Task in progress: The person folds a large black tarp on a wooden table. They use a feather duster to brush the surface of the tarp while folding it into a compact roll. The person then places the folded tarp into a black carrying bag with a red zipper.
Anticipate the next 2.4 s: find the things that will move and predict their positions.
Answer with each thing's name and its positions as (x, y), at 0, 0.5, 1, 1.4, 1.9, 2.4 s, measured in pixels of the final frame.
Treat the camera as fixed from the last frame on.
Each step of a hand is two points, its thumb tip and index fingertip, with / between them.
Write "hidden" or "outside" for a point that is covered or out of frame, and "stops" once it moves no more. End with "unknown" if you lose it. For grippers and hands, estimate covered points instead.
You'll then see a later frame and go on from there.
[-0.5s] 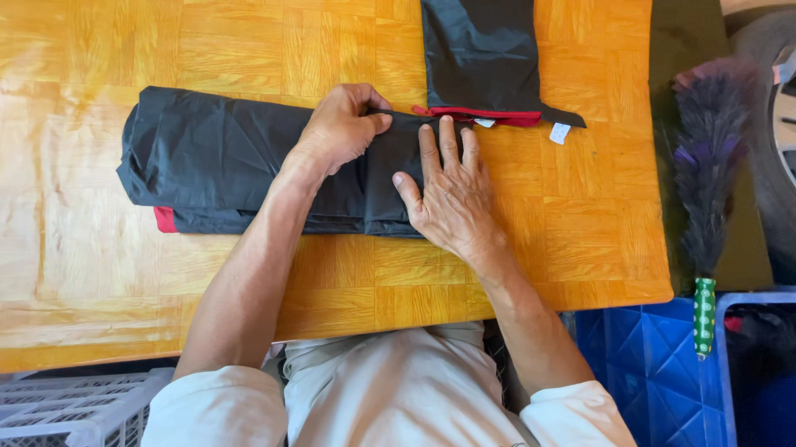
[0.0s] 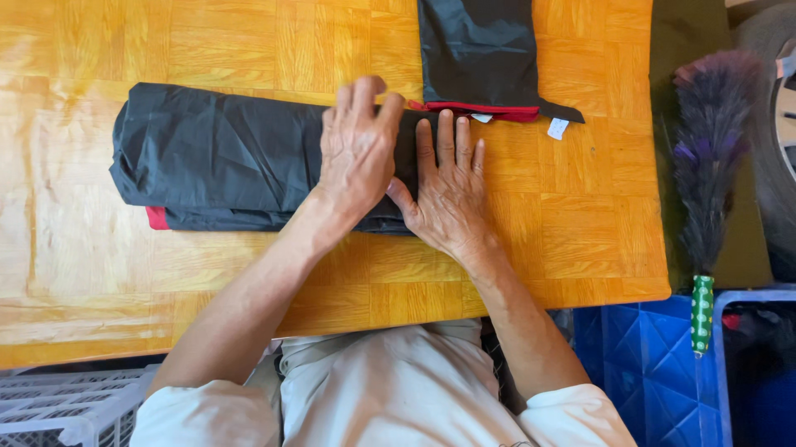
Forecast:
black carrying bag with red zipper: (479, 57) (479, 57) (477, 50) (416, 42) (410, 40) (410, 36)
left hand: (365, 133)/(389, 107) (388, 172)/(386, 130) stops
right hand: (387, 181)/(423, 123) (391, 181)/(421, 124) (536, 130)/(533, 98) (471, 111)/(455, 110) (482, 90)/(470, 78) (412, 116)/(403, 100)

